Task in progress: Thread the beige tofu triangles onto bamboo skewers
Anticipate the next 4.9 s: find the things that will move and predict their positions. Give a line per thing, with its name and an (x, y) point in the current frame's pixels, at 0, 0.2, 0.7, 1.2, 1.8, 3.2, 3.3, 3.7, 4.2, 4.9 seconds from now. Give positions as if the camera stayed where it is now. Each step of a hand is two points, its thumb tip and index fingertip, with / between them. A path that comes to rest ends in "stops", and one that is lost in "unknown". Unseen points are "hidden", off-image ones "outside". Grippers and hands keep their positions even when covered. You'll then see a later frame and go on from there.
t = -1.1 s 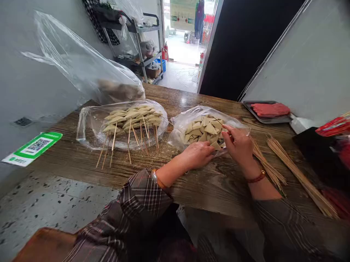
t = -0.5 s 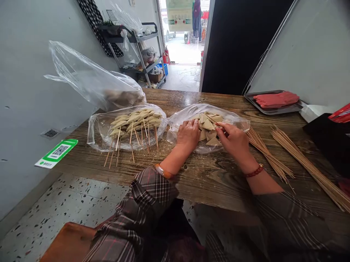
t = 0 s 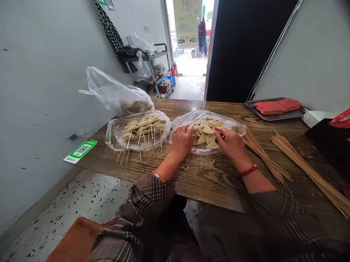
clear plastic bag of loose tofu triangles: (205, 131) (201, 130) (203, 132) (207, 131) (210, 132) (207, 136) (207, 136) (205, 140) (209, 135) (211, 141)
bamboo skewer: (214, 129) (213, 129) hidden hidden hidden hidden hidden hidden (221, 101) hidden
left hand: (193, 136)/(192, 127) (185, 133)/(181, 123) (163, 119)/(165, 114) unknown
right hand: (216, 132)/(214, 129) (214, 133)/(212, 130) (204, 148)/(203, 147) (218, 147)/(219, 149) (216, 154)/(216, 155) (221, 127)/(215, 119) (216, 125)/(211, 118) (206, 121)/(205, 124) (211, 110)/(219, 111) (213, 125)/(213, 120)

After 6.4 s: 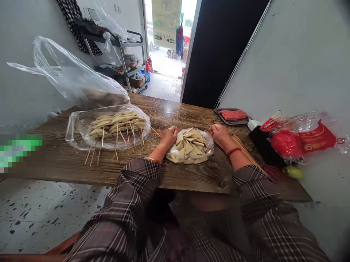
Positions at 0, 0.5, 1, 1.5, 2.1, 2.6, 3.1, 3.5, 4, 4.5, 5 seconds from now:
clear plastic bag of loose tofu triangles: (190, 146) (190, 146) (190, 144) (186, 133) (186, 134) (187, 133) (187, 133) stops
bamboo skewer: (208, 124) hidden hidden hidden hidden hidden hidden (190, 153) stops
left hand: (178, 132)/(179, 133) (175, 156)/(172, 140) (174, 161)/(169, 143) (174, 145)/(168, 131) (166, 153)/(168, 151) (174, 142)/(169, 140) (176, 143)/(172, 136) (174, 143)/(172, 141) (167, 140)/(167, 134) (149, 150)/(152, 147) (141, 153)/(147, 147)
right hand: (210, 126)/(209, 131) (208, 157)/(209, 148) (205, 161)/(209, 156) (198, 144)/(202, 144) (186, 156)/(185, 148) (189, 155)/(188, 149) (192, 154)/(191, 150) (195, 156)/(193, 154) stops

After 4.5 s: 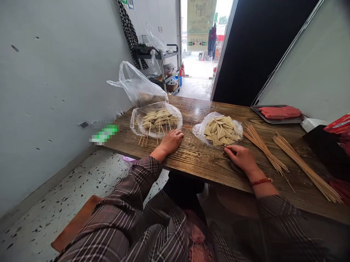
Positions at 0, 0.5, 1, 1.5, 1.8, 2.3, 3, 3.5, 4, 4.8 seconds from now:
bamboo skewer: (223, 146) (223, 147) (224, 146) (224, 146) (236, 140) (243, 113) (237, 131) (237, 134) (230, 137) (222, 131)
left hand: (182, 139)/(184, 137) (175, 141)/(180, 137) (178, 122)/(170, 111) (174, 128)/(169, 119) (195, 124)/(194, 117) (222, 128)/(225, 127) (222, 134)/(222, 133) (221, 130)/(222, 130) (212, 118)/(214, 116) (217, 119)/(218, 119)
right hand: (226, 150)/(225, 150) (226, 150)/(225, 150) (226, 150)/(225, 150) (226, 149)/(225, 149) (237, 142)/(233, 142) (242, 114)/(240, 116) (234, 123)/(232, 126) (232, 126)/(229, 121) (227, 130)/(222, 127) (222, 133)/(217, 126)

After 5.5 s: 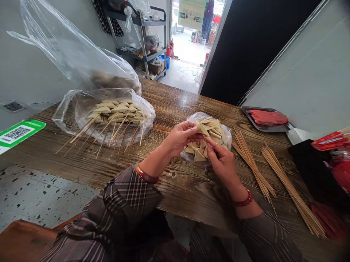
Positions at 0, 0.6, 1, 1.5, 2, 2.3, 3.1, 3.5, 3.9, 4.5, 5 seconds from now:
beige tofu triangle: (201, 128) (199, 130) (196, 128) (196, 128) (198, 128) (201, 129) (202, 132) (204, 133) (204, 134) (205, 135) (210, 139)
left hand: (201, 129)/(198, 129) (202, 129)/(202, 124) (194, 126)/(198, 122) (195, 127)/(198, 123) (195, 127)/(199, 123) (200, 128)/(201, 124) (205, 131)/(205, 126) (204, 129)/(210, 124) (206, 129)/(208, 130) (207, 131)/(211, 132) (210, 134)/(215, 136)
right hand: (208, 149)/(202, 139) (210, 149)/(203, 137) (206, 151)/(198, 139) (206, 151)/(199, 139) (206, 150)/(199, 139) (206, 150)/(200, 139) (207, 149)/(202, 140) (206, 150)/(201, 143) (207, 150)/(202, 147) (207, 150)/(203, 149) (207, 147)/(203, 149)

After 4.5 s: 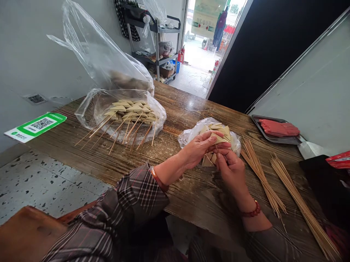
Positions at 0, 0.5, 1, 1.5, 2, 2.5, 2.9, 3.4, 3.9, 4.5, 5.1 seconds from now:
bamboo skewer: (217, 151) (217, 151) (217, 148) (232, 145) (231, 144) (230, 146) (220, 150) (213, 154) stops
beige tofu triangle: (218, 140) (222, 144) (223, 143) (231, 138) (230, 138) (230, 139) (219, 144) (210, 148) stops
beige tofu triangle: hidden hidden hidden hidden hidden (205, 130) (203, 128) (200, 124) (200, 125) (202, 126) (206, 128)
left hand: (220, 136)/(224, 137) (223, 140)/(227, 142) (225, 139)/(228, 142) (215, 160)/(216, 159) (211, 157)/(211, 157) (212, 135)/(207, 130) (208, 128)/(201, 125) (198, 124)/(198, 121) (198, 124)/(199, 118) (200, 125)/(201, 120) (205, 128)/(204, 123)
right hand: (217, 155)/(213, 154) (217, 153)/(213, 154) (218, 153)/(213, 152) (232, 146)/(226, 144) (230, 146)/(224, 145) (230, 148)/(224, 146) (221, 152)/(216, 151) (213, 156)/(208, 155) stops

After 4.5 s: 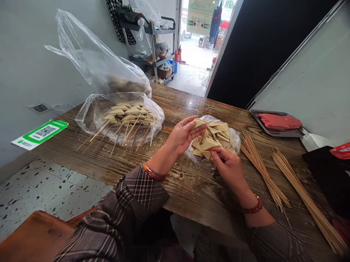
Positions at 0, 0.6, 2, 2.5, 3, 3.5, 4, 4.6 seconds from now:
bamboo skewer: (212, 151) (213, 150) (214, 150) (211, 148) (213, 149) (229, 141) (226, 141) (217, 148)
beige tofu triangle: (208, 145) (210, 144) (211, 144) (207, 139) (210, 142) (228, 135) (225, 135) (215, 142)
beige tofu triangle: (199, 124) (203, 126) (206, 130) (205, 130) (209, 132) (226, 126) (223, 127) (211, 132)
left hand: (197, 123)/(197, 118) (202, 125)/(201, 121) (211, 129)/(215, 132) (209, 129)/(213, 131) (213, 130)/(218, 134) (211, 133)/(212, 134) (210, 153)/(210, 154) (197, 119)/(198, 117)
right hand: (212, 153)/(208, 153) (212, 152)/(208, 152) (213, 153)/(209, 152) (211, 152)/(207, 150) (212, 151)/(208, 150) (228, 143)/(223, 142) (226, 143)/(220, 142) (217, 149)/(213, 149)

